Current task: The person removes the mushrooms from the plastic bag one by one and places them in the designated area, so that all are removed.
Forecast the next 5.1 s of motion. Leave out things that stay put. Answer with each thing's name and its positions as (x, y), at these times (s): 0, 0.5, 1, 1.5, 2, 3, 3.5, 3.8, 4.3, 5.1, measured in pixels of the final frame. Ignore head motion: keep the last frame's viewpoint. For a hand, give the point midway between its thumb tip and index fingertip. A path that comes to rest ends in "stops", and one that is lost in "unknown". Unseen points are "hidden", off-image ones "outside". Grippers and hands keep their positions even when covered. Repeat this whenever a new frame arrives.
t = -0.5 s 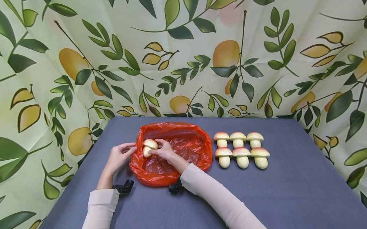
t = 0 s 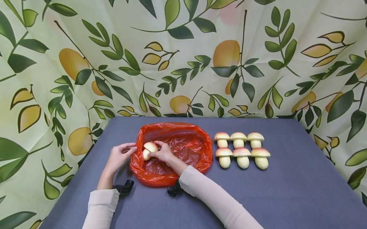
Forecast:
cream toy mushroom with reddish cap: (150, 150) (151, 151) (156, 155) (161, 158) (167, 157) (189, 161) (199, 169) (203, 173) (211, 174) (223, 180)
right hand: (151, 149) (154, 149) (159, 153) (165, 156) (170, 155) (192, 158) (202, 166) (207, 169) (215, 171) (226, 176)

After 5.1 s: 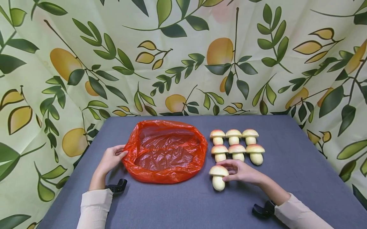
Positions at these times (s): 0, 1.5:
right hand: (221, 173) (230, 171)

